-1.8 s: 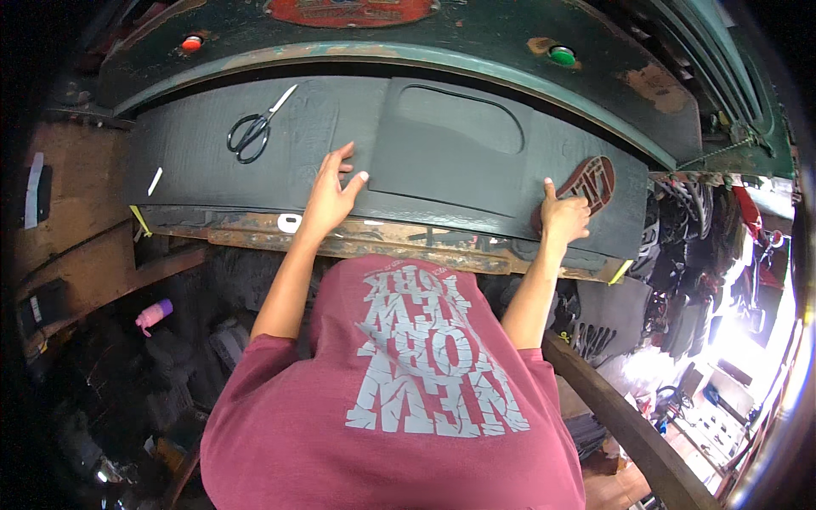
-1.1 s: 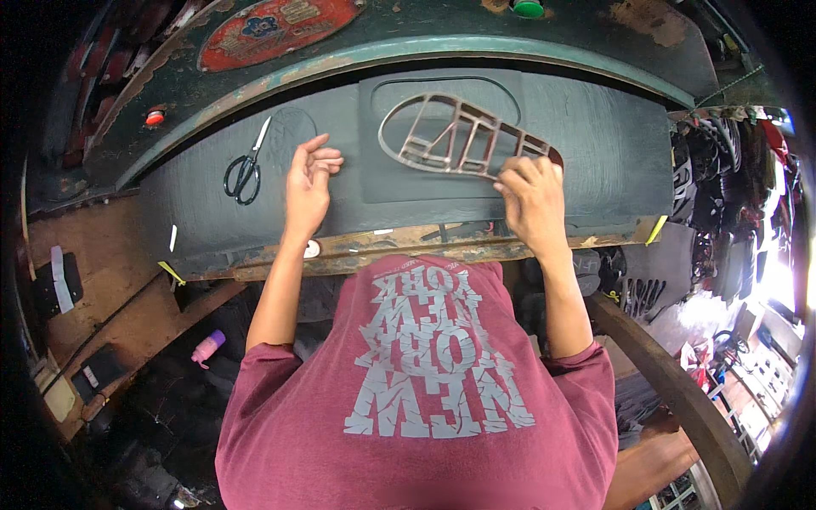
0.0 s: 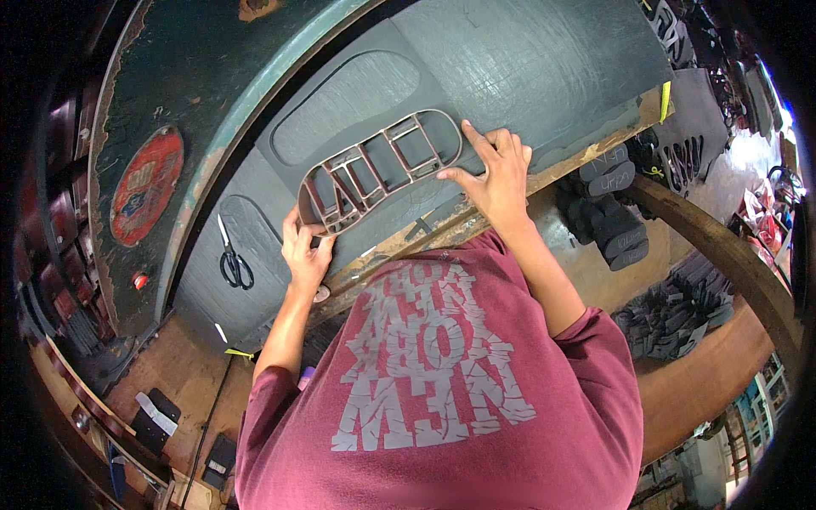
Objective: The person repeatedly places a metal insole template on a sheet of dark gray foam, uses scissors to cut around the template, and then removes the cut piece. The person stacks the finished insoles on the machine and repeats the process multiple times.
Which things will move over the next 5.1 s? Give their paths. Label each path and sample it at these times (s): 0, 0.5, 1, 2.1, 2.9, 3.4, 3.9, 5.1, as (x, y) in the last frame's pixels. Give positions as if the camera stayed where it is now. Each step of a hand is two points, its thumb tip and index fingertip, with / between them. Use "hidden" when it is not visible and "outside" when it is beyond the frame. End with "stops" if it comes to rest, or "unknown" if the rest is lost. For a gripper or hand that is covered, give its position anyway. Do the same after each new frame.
metal insole cutting die: (379, 167) (376, 169) (374, 170) (357, 183) (362, 177) (375, 168) (379, 166) (353, 182)
left hand: (332, 228)/(320, 228) (334, 229)/(321, 230) (338, 229)/(324, 225) (361, 218)/(329, 206) (339, 226)/(321, 213) (332, 232)/(312, 216) (327, 232)/(311, 220) (349, 223)/(318, 209)
right hand: (440, 180)/(466, 125) (442, 180)/(469, 125) (445, 178)/(472, 124) (477, 149)/(503, 116) (462, 161)/(478, 122) (450, 171)/(468, 133) (451, 172)/(465, 137) (462, 162)/(486, 117)

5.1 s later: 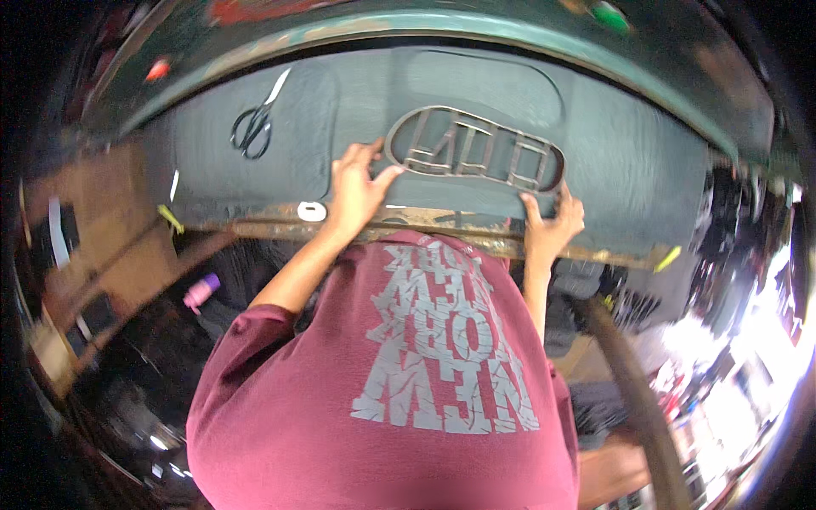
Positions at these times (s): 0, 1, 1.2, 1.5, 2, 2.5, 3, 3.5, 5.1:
metal insole cutting die: (474, 148) (475, 136) (450, 114) (421, 100) (411, 114) stops
dark gray foam sheet with cutout: (477, 125) (490, 121) (481, 115) (460, 107) (449, 119) stops
left hand: (401, 172)/(382, 140) (385, 141)/(384, 114) (375, 90)/(373, 59) (359, 89)/(347, 62) (309, 129)/(304, 109) (123, 93)/(99, 98) (133, 116)/(112, 115) (137, 112)/(117, 110) (167, 38)/(143, 51)
right hand: (520, 196)/(562, 180) (512, 217)/(540, 197) (466, 227)/(485, 195) (418, 216)/(424, 172) (513, 147)/(518, 110) outside (563, 31)/(651, 14) (557, 28)/(639, 9) (485, 18)/outside

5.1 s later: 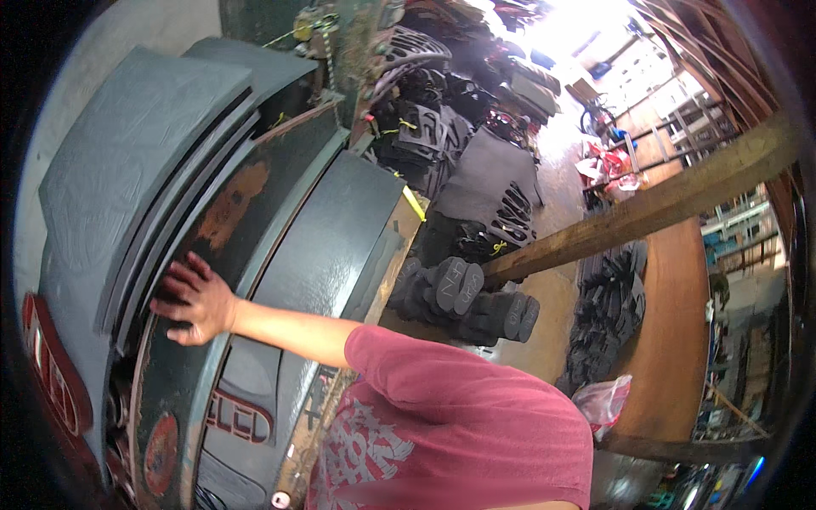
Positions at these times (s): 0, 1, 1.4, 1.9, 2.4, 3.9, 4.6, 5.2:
sliding press table with gray mat: (287, 357) (287, 357) (287, 357) (287, 357) (287, 357) (263, 384) (242, 383) (255, 401)
right hand: (175, 335)/(154, 307) (179, 290)/(169, 240) (181, 297)/(167, 247) (202, 307)/(183, 258) (203, 306)/(186, 252) (301, 388)/(283, 364) (291, 389)/(274, 363) (316, 397)/(299, 378)

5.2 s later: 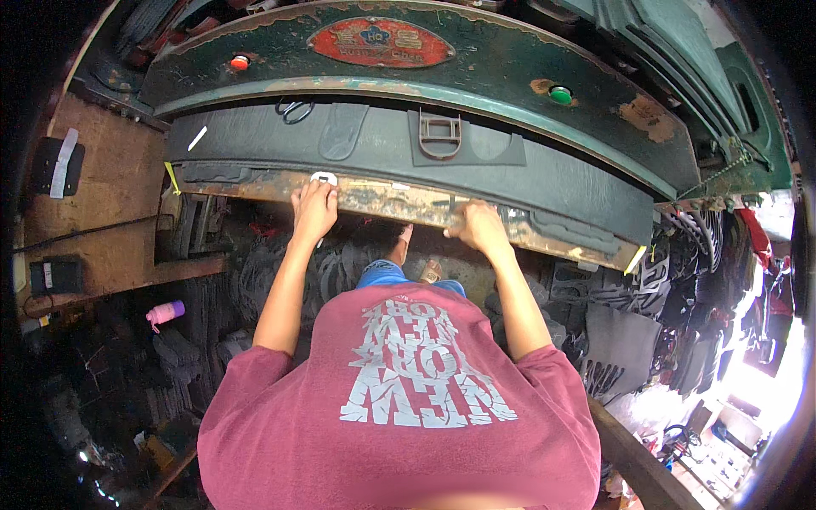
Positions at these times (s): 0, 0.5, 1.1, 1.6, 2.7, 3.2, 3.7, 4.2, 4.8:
metal insole cutting die: (440, 131) (432, 138) hidden hidden hidden (565, 205) (522, 233) (508, 243) (555, 432)
dark gray foam sheet with cutout: (467, 140) (458, 145) (518, 169) (531, 192) (543, 187) (492, 124) (169, 248) (212, 307) (599, 408)
dark gray foam insole: hidden hidden hidden hidden hidden (538, 214) (533, 205) (527, 216) (521, 395)
sliding press table with gray mat: (402, 172) (415, 190) stops
left hand: (334, 195)/(333, 191) (397, 209)/(389, 205) (374, 180)/(397, 189) (410, 178)/(425, 186) (523, 282)/(537, 246) (405, 136)/(411, 126) (115, 290)/(123, 285) (183, 348)/(181, 340) (513, 325)/(513, 312)
right hand: (449, 237)/(460, 216) (423, 223)/(425, 169) (593, 235)/(556, 199) (583, 262)/(566, 232) (575, 270)/(548, 234) (587, 268)/(563, 230) (556, 261)/(558, 214) (555, 243)/(543, 221) (511, 430)/(522, 396)

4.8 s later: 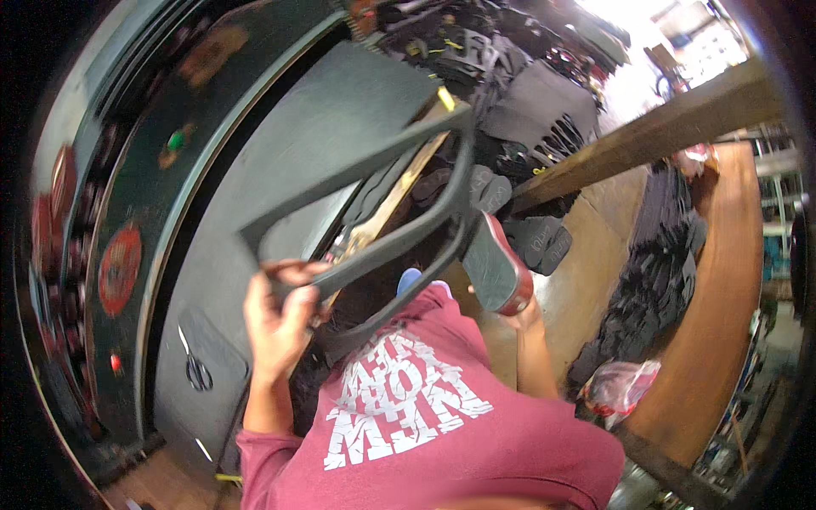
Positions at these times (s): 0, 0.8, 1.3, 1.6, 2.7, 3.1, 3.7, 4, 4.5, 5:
metal insole cutting die: (502, 265) (526, 241) (380, 176) (323, 166) (323, 168) (321, 168) (318, 167) (312, 170) (289, 184) (289, 184)
dark gray foam insole: (217, 354) (217, 354) (217, 354) (217, 354) (194, 314) hidden hidden hidden hidden hidden
dark gray foam insole: (488, 265) (511, 238) (353, 198) (238, 277) (190, 318) hidden hidden hidden hidden hidden
stack of gray foam insoles: hidden hidden hidden hidden hidden hidden hidden (73, 359) (234, 255) (249, 273)
left hand: (304, 287)/(296, 280) (503, 217)/(510, 203) (342, 225)/(336, 198) (230, 334)/(232, 322) (222, 345)/(207, 345) unknown
right hand: (523, 294)/(494, 262) (500, 256)/(511, 238) (367, 226)/(378, 202) (341, 188)/(334, 174) (330, 215)/(323, 182) (327, 215)/(321, 185) (326, 215)/(320, 186) (326, 216)/(316, 175) (256, 266)/(246, 229) (288, 249)/(224, 211)

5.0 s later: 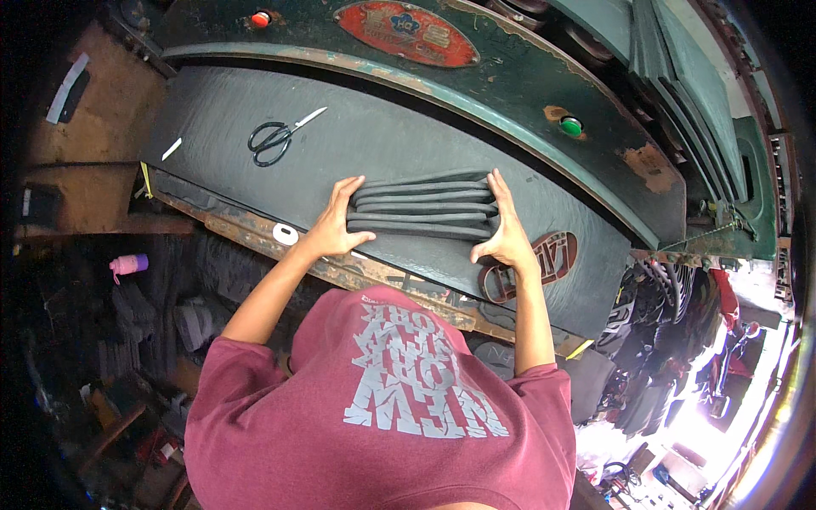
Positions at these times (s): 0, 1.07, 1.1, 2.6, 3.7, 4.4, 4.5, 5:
metal insole cutting die: (532, 265) (532, 265) (532, 265) (532, 259) (530, 260) (533, 262) (532, 262) (454, 199)
stack of gray foam insoles: (423, 207) (393, 30) outside hidden hidden hidden hidden hidden
uncut dark gray foam sheet: (698, 84) (698, 84) (698, 84) (707, 93) (353, 231) (405, 201) (408, 191) (406, 187)
left hand: (372, 236)/(364, 177) (315, 104)/(283, 29) (299, 60)/outside (673, 96)/(662, 31) (308, 166)/(292, 119) (351, 238)/(334, 205) (348, 221)/(335, 188) (352, 218)/(344, 184)
right hand: (464, 264)/(491, 174) (498, 231)/(548, 199) (506, 229)/(550, 203) (480, 266)/(530, 250) (483, 270)/(531, 251) (491, 274)/(537, 255) (494, 276)/(538, 253) (427, 248)/(451, 192)

